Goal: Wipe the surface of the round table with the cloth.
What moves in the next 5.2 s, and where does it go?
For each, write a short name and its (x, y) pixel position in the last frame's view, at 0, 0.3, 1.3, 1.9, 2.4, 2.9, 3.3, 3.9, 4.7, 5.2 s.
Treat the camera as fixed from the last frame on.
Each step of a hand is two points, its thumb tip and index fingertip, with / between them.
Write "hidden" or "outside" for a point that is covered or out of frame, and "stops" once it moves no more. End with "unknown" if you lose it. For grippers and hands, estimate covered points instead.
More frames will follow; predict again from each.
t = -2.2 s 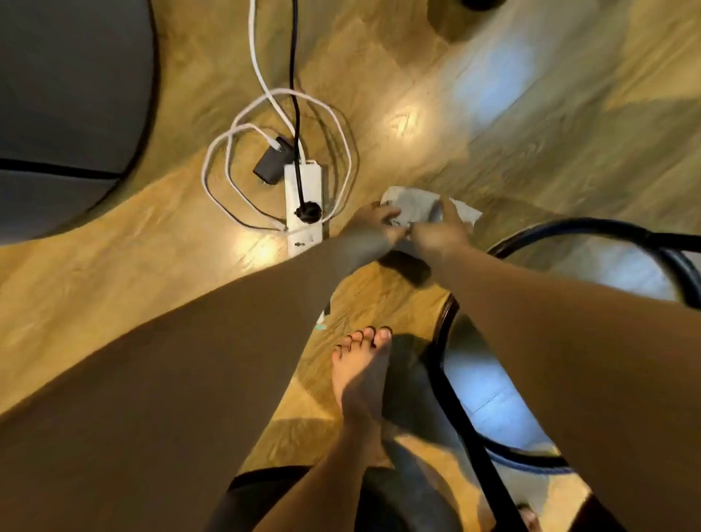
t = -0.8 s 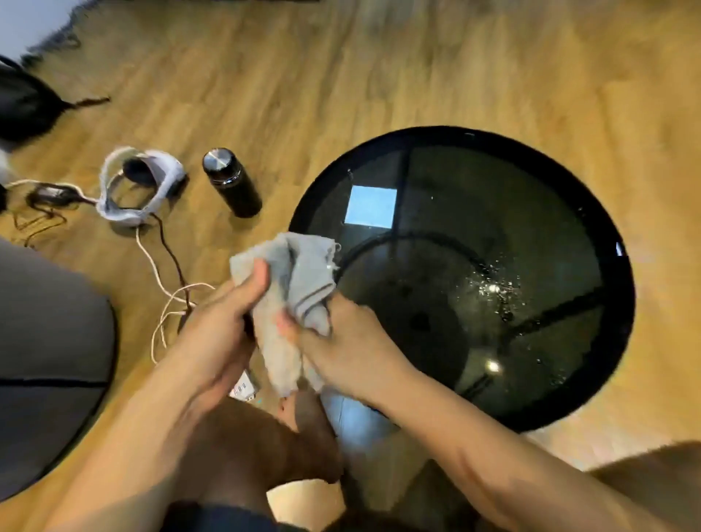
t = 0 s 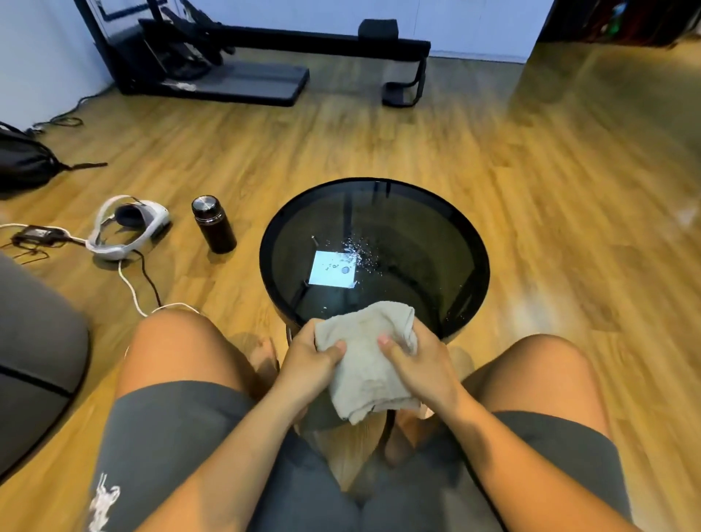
light gray cloth: (367, 360) (386, 330) (448, 252) (361, 315) (449, 227) (345, 303) (440, 247) (319, 315) (442, 252) (368, 300)
left hand: (342, 343)/(340, 329) (361, 320)/(356, 312) (333, 280)/(316, 263) (323, 273)/(313, 262) (324, 273)/(314, 263) (322, 274)/(317, 265) (311, 268)/(304, 254) (312, 269)/(308, 255) (309, 268)/(301, 251) (311, 266)/(302, 248)
right hand: (382, 331)/(378, 316) (406, 306)/(405, 304) (442, 249)/(458, 235) (332, 349)/(331, 330) (452, 235)/(458, 224) (318, 324)/(317, 320) (443, 240)/(446, 235) (312, 310)/(318, 300) (440, 254)/(449, 246) (380, 289)/(380, 277)

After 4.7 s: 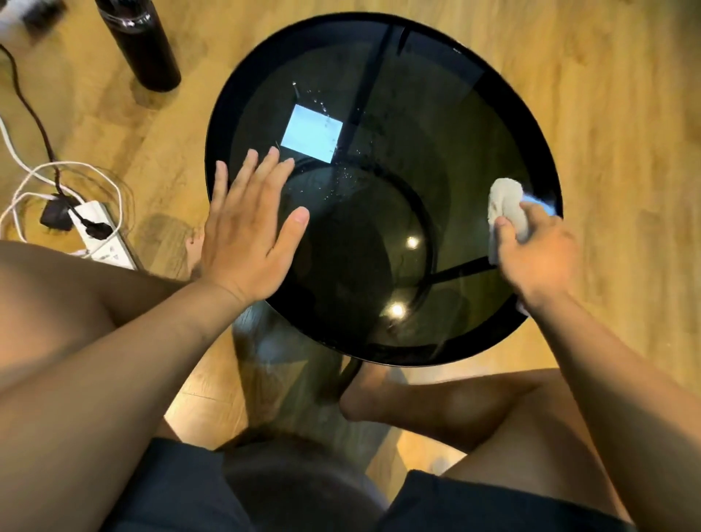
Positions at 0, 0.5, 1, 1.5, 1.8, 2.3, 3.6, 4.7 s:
light gray cloth: (507, 211) (382, 272) (484, 147) (368, 186) (531, 150) (272, 156) (473, 73) (351, 20)
left hand: (297, 203)/(287, 159) (303, 202)/(290, 156) (300, 191)/(282, 149) (290, 201)/(270, 157) (289, 197)/(267, 150) (282, 165)/(243, 108) (291, 174)/(262, 123) (281, 166)/(249, 119)
right hand: (505, 217)/(518, 204) (408, 263)/(410, 238) (486, 147)/(499, 146) (393, 184)/(397, 161) (549, 129)/(559, 139) (303, 157)/(295, 133) (465, 58)/(473, 70) (333, 30)/(337, 32)

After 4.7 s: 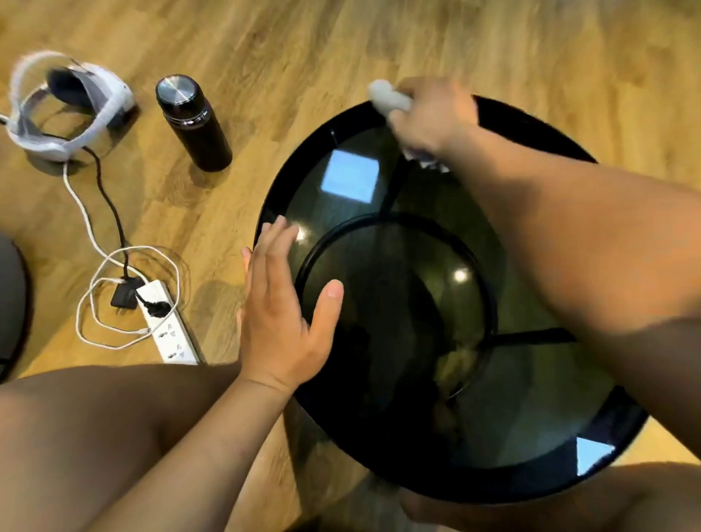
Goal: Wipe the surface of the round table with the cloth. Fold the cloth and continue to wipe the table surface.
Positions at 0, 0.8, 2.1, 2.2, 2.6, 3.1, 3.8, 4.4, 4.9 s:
light gray cloth: (392, 106) (499, 495) (308, 200) (306, 170) (321, 183) (399, 412) (392, 114) (435, 460) (473, 250)
left hand: (330, 277)/(295, 228) (441, 445)/(463, 429) (324, 242)/(316, 192) (325, 207)/(316, 158) (326, 252)/(335, 195) (381, 473)/(399, 411) (386, 124)/(373, 96) (402, 487)/(445, 446) (436, 246)/(456, 239)
right hand: (375, 119)/(378, 117) (496, 462)/(497, 431) (344, 229)/(339, 195) (341, 190)/(332, 156) (357, 230)/(363, 201) (428, 459)/(433, 421) (401, 105)/(406, 98) (457, 498)/(464, 468) (484, 257)/(488, 230)

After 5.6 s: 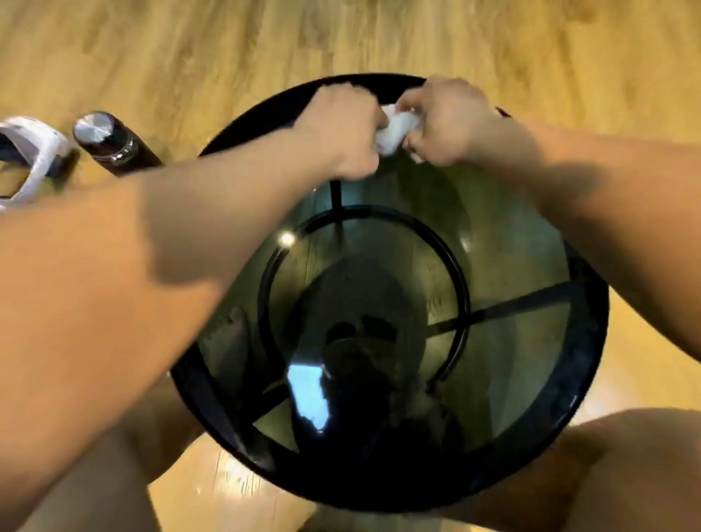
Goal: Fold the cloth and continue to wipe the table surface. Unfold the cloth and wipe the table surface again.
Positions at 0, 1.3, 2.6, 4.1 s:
light gray cloth: (395, 127) (461, 105) (243, 514) outside
left hand: (372, 148)/(375, 131) (426, 112)/(438, 97) (215, 520)/(232, 517) outside
right hand: (410, 147)/(401, 120) (482, 117)/(475, 99) (325, 513)/(316, 468) outside

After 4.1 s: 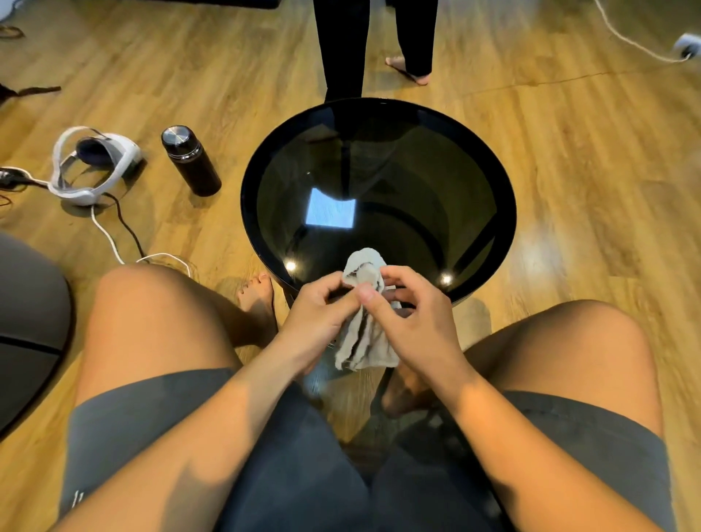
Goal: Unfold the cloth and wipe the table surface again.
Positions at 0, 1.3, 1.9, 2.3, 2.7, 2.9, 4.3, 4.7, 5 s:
light gray cloth: (365, 318) (360, 280) (381, 281) (379, 213) (362, 256) (359, 258) (314, 259) (304, 222) (287, 155)
left hand: (368, 283)/(376, 281) (344, 270)/(370, 260) (344, 281)/(330, 266) (260, 189)/(277, 177) (288, 293)/(290, 286) (291, 270)/(281, 278) (281, 251)/(268, 204) (307, 250)/(296, 214) (291, 177)/(281, 149)
right hand: (363, 289)/(370, 273) (356, 300)/(365, 278) (419, 258)/(413, 246) (489, 199)/(480, 185) (443, 263)/(439, 258) (441, 246)/(464, 235) (348, 242)/(356, 215) (311, 242)/(315, 216) (296, 172)/(296, 148)

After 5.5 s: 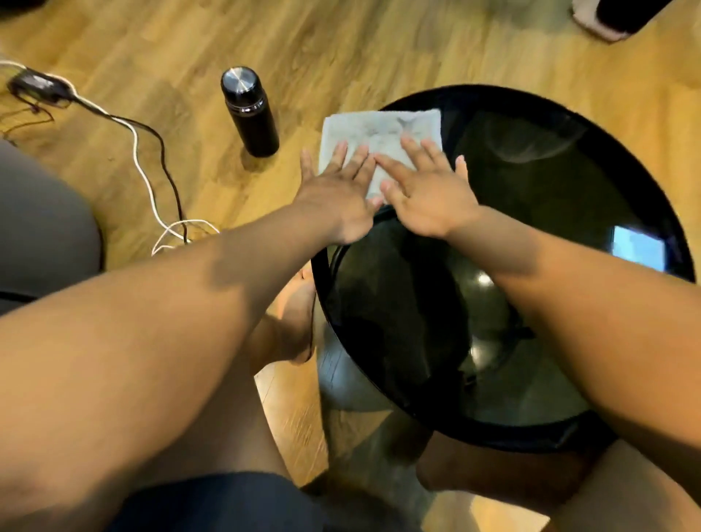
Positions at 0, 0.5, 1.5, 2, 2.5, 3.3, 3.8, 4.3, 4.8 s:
light gray cloth: (380, 145) (415, 362) (469, 103) (475, 299) (496, 331) (531, 126) (512, 378) (580, 253) (591, 141)
left hand: (375, 199)/(370, 158) (391, 425)/(407, 378) (436, 130)/(442, 104) (459, 339)/(471, 302) (477, 334)/(477, 318) (505, 122)/(503, 115) (488, 404)/(483, 400) (576, 264)/(552, 246) (587, 146)/(570, 130)
right hand: (386, 187)/(379, 157) (428, 428)/(411, 396) (474, 106)/(471, 87) (479, 333)/(470, 300) (501, 341)/(496, 309) (532, 131)/(542, 109) (520, 415)/(522, 379) (600, 248)/(591, 223) (605, 140)/(604, 118)

